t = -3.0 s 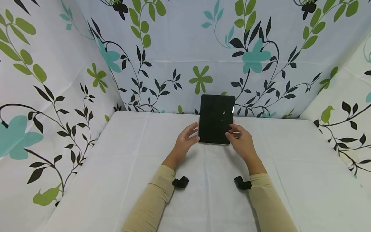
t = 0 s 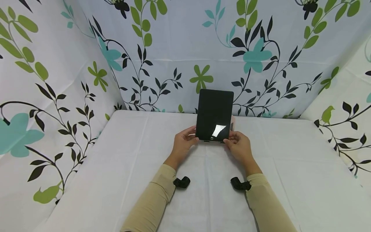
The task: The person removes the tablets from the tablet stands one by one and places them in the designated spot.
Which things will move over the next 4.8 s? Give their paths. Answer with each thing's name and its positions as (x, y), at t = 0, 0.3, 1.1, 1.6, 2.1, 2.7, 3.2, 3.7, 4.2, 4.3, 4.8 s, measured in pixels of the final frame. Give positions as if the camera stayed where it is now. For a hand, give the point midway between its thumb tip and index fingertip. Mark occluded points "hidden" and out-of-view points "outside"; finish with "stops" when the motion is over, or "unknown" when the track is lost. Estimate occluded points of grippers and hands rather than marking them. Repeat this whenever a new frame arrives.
black tablet: (214, 116) (213, 116) (207, 115) (205, 116) (198, 116) (191, 118) (186, 120) (182, 124) (180, 130) stops
left hand: (195, 133) (194, 132) (189, 130) (187, 131) (179, 130) (171, 129) (165, 130) (163, 130) (161, 132) (160, 133) (160, 136)
right hand: (223, 138) (221, 138) (218, 131) (217, 132) (210, 133) (204, 134) (199, 136) (195, 137) (192, 140) (192, 140) (190, 144)

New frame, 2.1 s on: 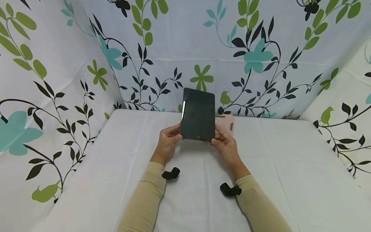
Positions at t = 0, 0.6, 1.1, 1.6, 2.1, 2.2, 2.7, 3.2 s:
black tablet: (198, 115) (191, 117) (186, 120) (182, 124) (180, 130) (179, 130) (177, 131) (177, 132)
left hand: (179, 130) (171, 129) (165, 130) (163, 130) (161, 132) stops
right hand: (210, 133) (204, 134) (199, 136) (195, 137) (192, 140) (192, 140) (190, 144) (190, 146)

